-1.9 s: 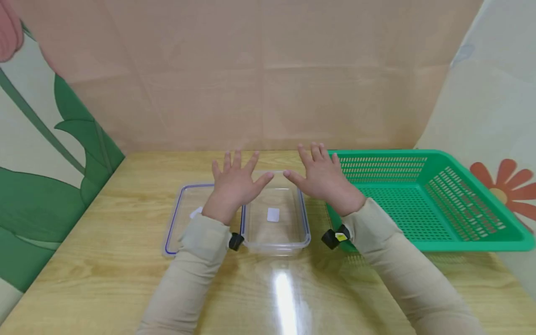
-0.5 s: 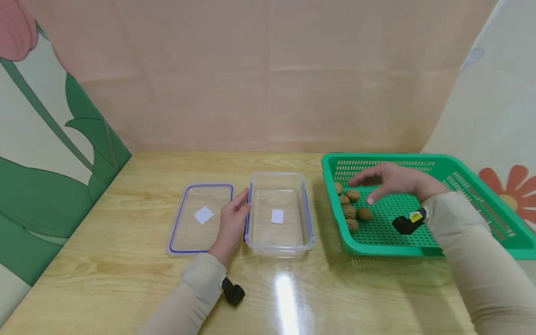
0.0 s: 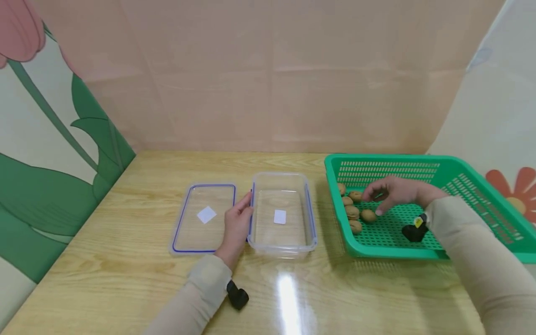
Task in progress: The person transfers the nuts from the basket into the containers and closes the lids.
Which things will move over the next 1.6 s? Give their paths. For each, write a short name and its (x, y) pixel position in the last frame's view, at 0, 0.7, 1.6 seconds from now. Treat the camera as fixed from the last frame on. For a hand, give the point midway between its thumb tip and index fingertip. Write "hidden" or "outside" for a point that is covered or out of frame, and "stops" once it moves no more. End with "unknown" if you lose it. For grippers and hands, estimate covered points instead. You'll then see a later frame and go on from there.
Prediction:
walnut: (368, 216) (368, 215) (369, 199)

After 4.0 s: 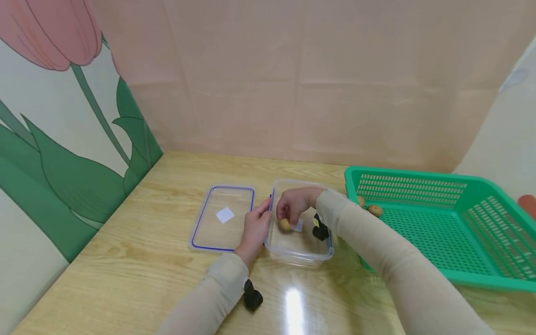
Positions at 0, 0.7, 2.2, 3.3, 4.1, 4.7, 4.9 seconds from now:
walnut: (375, 210) (375, 210) (375, 210) (373, 210) (370, 196) (363, 178) (359, 173)
right hand: (297, 224) (302, 207) (378, 189) (380, 210) (380, 196) (372, 179) (369, 174)

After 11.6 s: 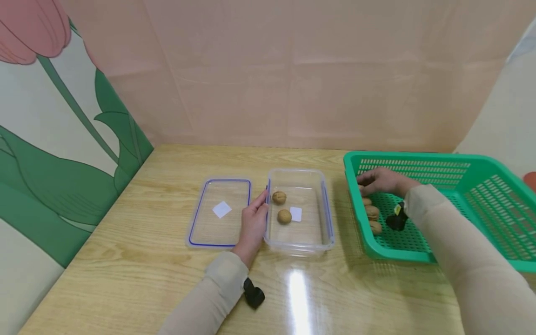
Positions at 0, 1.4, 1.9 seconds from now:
walnut: (361, 187) (358, 157) (340, 159)
right hand: (364, 188) (366, 155) (351, 156)

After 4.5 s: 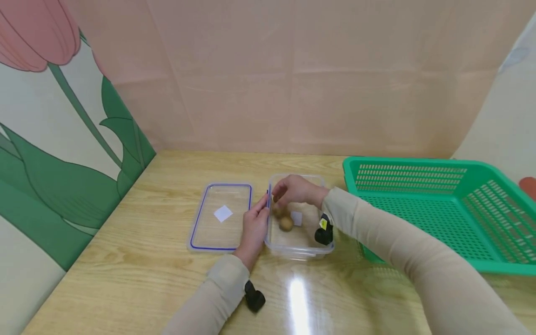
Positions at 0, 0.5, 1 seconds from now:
right hand: (285, 201) (290, 183) (317, 168)

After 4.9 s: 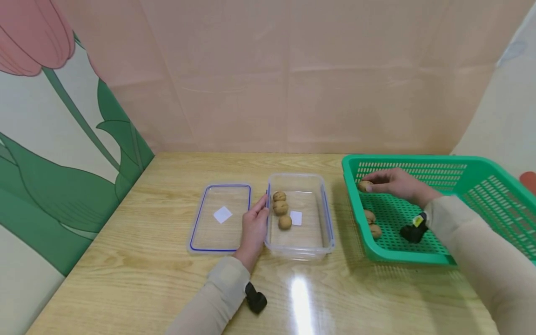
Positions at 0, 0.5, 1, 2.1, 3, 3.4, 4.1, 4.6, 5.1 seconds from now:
walnut: (365, 186) (365, 177) (365, 169) (338, 163) (300, 171) (291, 175) (279, 192) (277, 196) (278, 191)
right hand: (375, 185) (376, 176) (376, 167) (351, 161) (311, 170) (302, 173) (289, 189) (286, 194) (286, 186)

